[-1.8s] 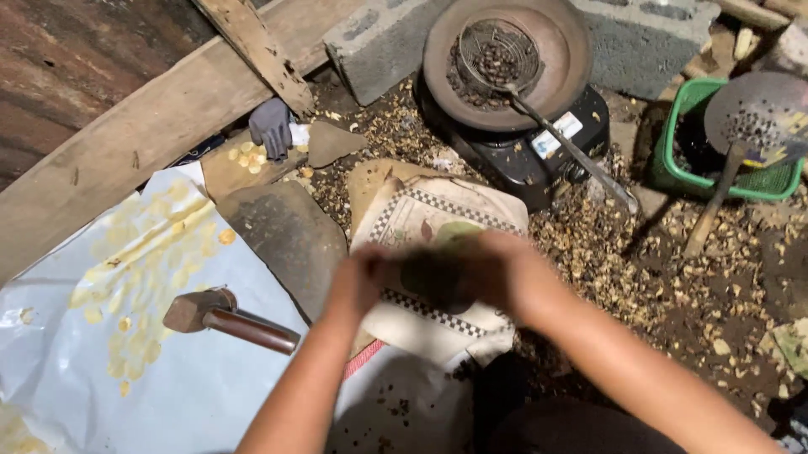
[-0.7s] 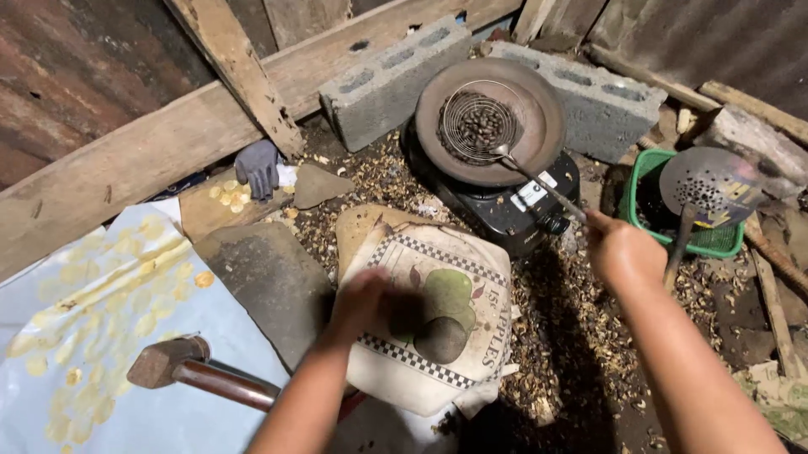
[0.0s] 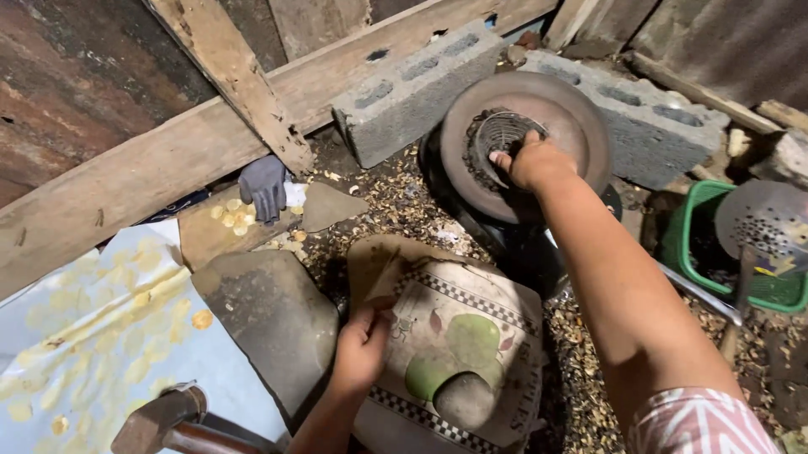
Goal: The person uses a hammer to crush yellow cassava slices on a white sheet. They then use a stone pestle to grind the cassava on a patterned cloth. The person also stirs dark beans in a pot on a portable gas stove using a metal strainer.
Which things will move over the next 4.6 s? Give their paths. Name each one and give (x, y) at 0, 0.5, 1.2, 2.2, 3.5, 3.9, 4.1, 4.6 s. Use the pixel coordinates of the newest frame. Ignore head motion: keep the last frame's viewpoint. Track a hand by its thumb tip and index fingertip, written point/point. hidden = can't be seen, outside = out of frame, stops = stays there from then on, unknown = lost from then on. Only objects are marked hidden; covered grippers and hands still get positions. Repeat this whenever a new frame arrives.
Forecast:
round grey stone pestle: (463, 401) (463, 401) (474, 405) (473, 353) (448, 361) (450, 355) (445, 357) (420, 372)
left hand: (389, 317)/(395, 303) (442, 253)/(451, 254) (452, 383)/(446, 372) (422, 375)/(422, 363) (426, 382)/(423, 366) (404, 383)/(405, 368) (401, 383)/(399, 369) (392, 385)/(395, 371)
right hand: (497, 157)/(534, 143) (511, 166)/(531, 161) (481, 444)/(463, 393) (464, 371)/(470, 340) (451, 395)/(448, 356) (446, 377)/(447, 341) (442, 383)/(443, 347) (422, 402)/(418, 364)

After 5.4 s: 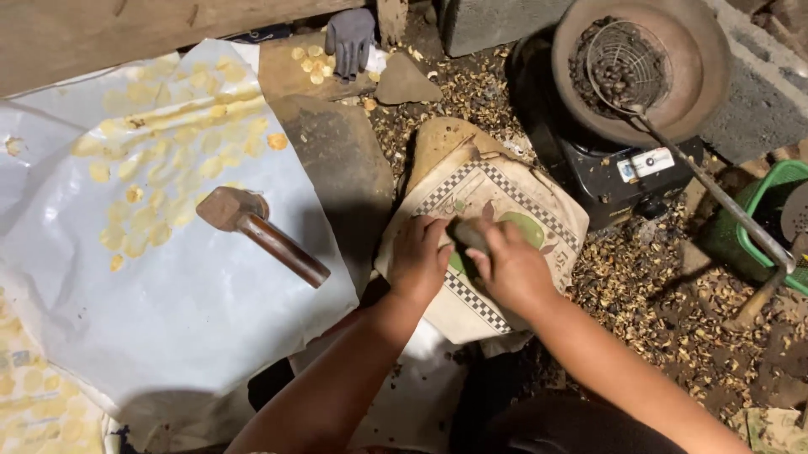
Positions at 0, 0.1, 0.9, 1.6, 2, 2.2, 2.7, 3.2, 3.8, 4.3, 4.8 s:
metal hammer with brown handle: (250, 223) (250, 223) (250, 223) (250, 223) (250, 223) (250, 223) (250, 223) (250, 223) (250, 223) (295, 229) (282, 169)
round grey stone pestle: (471, 235) (463, 232) (453, 226) (485, 199) stops
handful of yellow kernels: hidden hidden hidden (481, 254) (481, 254) (481, 254) (470, 263) (459, 273) (27, 228) (234, 196) (211, 198)
left hand: (451, 243)/(449, 225) (433, 239)/(435, 231) (453, 260)/(423, 214) (455, 263)/(430, 223) (472, 248)/(474, 243) (470, 246)/(480, 238) (436, 249)/(437, 236) (492, 283)/(471, 265) outside/(19, 189) (232, 205)/(233, 188) (204, 180)/(205, 178)
right hand: (471, 253)/(472, 224) (466, 253)/(467, 220) (456, 244)/(455, 212) (507, 232)/(510, 227) (495, 255)/(497, 249) (495, 272)/(493, 268) (488, 258)/(484, 247) (482, 272)/(472, 263) (274, 293)/(262, 272) (268, 250)/(301, 245) (259, 185)/(289, 182)

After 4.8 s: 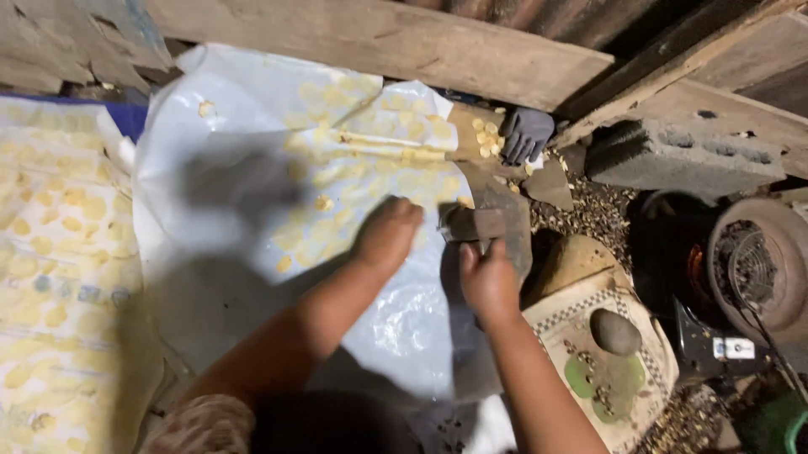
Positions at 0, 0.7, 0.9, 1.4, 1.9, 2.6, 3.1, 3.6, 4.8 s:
metal hammer with brown handle: (477, 237) (482, 225) (475, 227) (453, 224) (473, 216) (472, 245) (502, 270) (439, 240) (399, 267)
handful of yellow kernels: (398, 232) (375, 224) hidden hidden hidden hidden hidden hidden hidden
left hand: (416, 221)/(417, 220) (380, 230)/(377, 220) (418, 231)/(413, 226) (377, 234)/(377, 216) (417, 251)/(420, 250) (364, 237)/(358, 221) (404, 262)/(396, 252) (350, 238)/(351, 231) (344, 251)/(340, 226)
right hand: (467, 249)/(489, 256) (467, 242)/(492, 244) (463, 243)/(487, 241) (441, 241)/(466, 242) (456, 232)/(478, 236) (454, 265)/(483, 270) (479, 294)/(487, 285) (421, 256)/(444, 268) (385, 289)/(413, 284)

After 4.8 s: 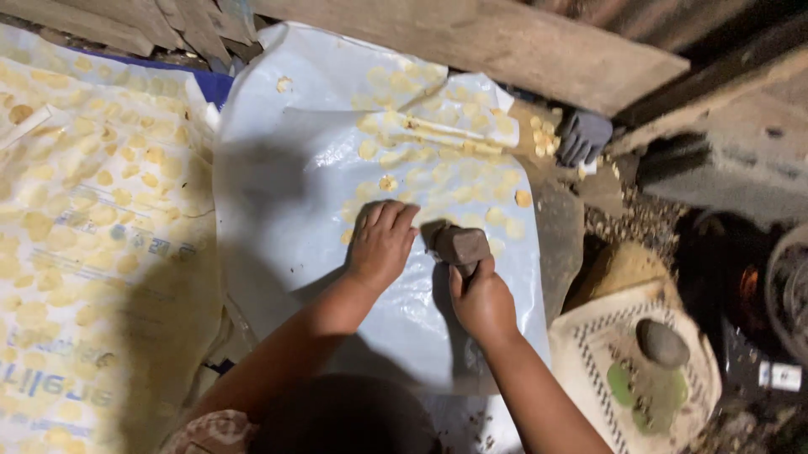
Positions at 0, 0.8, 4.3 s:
metal hammer with brown handle: (465, 255) (506, 245) (481, 281)
left hand: (417, 231)/(418, 206) (407, 247)/(415, 227) (394, 180)/(412, 166)
right hand: (453, 272)/(479, 272) (482, 262)/(490, 249) (786, 291)/(792, 287)

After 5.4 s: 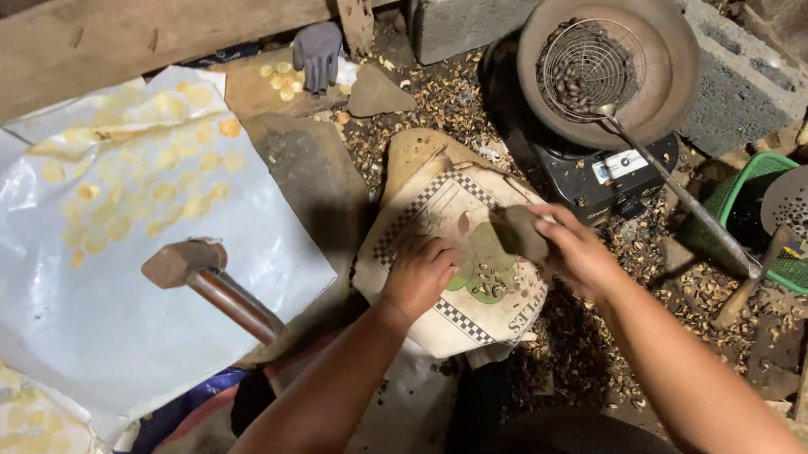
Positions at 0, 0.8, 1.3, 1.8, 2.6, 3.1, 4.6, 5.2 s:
round grey stone pestle: (521, 232) (476, 256) (480, 255) (478, 241) (470, 244) (452, 250) (444, 252) (435, 232)
left hand: (456, 269)/(459, 254) (438, 267)/(440, 251) (452, 261)/(446, 247) (429, 257)/(431, 244) (423, 258)/(425, 248) (432, 261)/(428, 238) (413, 260)/(400, 230) (416, 267)/(398, 231)
right hand: (525, 220)/(519, 208) (468, 272)/(470, 239) (474, 273)/(480, 243) (471, 251)/(480, 226) (463, 257)/(473, 230) (448, 267)/(452, 234) (440, 275)/(444, 238) (431, 251)/(443, 223)

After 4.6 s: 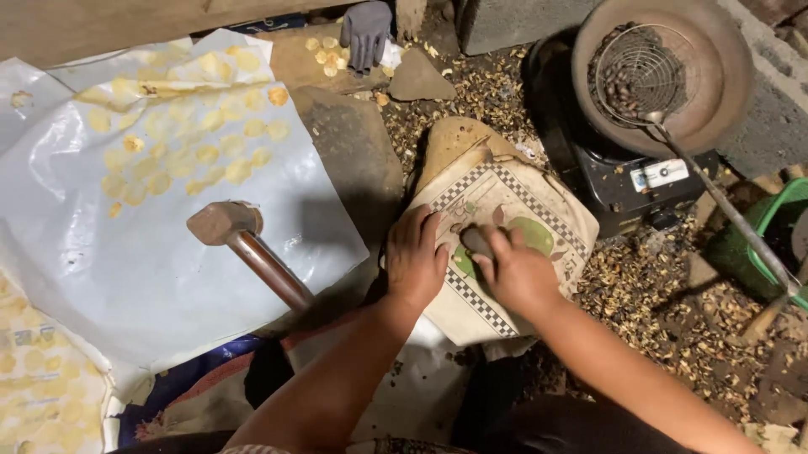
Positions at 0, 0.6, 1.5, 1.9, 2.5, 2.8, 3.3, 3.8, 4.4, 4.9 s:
metal hammer with brown handle: (242, 241) (242, 241) (242, 241) (242, 241) (242, 241) (242, 241) (242, 241) (242, 241) (242, 241) (224, 241)
round grey stone pestle: (477, 241) (469, 221) (527, 207) stops
handful of yellow kernels: hidden hidden (481, 259) (478, 256) (476, 257) (477, 254) (466, 271) (405, 236) (246, 145) hidden
left hand: (449, 245)/(442, 213) (451, 253)/(438, 215) (443, 256)/(447, 251) (445, 240)/(438, 239) (468, 253)/(461, 257) (464, 237)/(480, 225) (466, 245)/(484, 249) (431, 216)/(441, 220) (252, 101)/(265, 129) (187, 216)/(191, 204)
right hand: (478, 262)/(484, 226) (469, 238)/(482, 212) (500, 272)/(504, 262) (483, 292)/(478, 285) (487, 266)/(490, 260) (488, 265)/(485, 257) (507, 246)/(501, 237) (475, 262)/(473, 253) (528, 207)/(520, 192) (217, 261)/(249, 245)

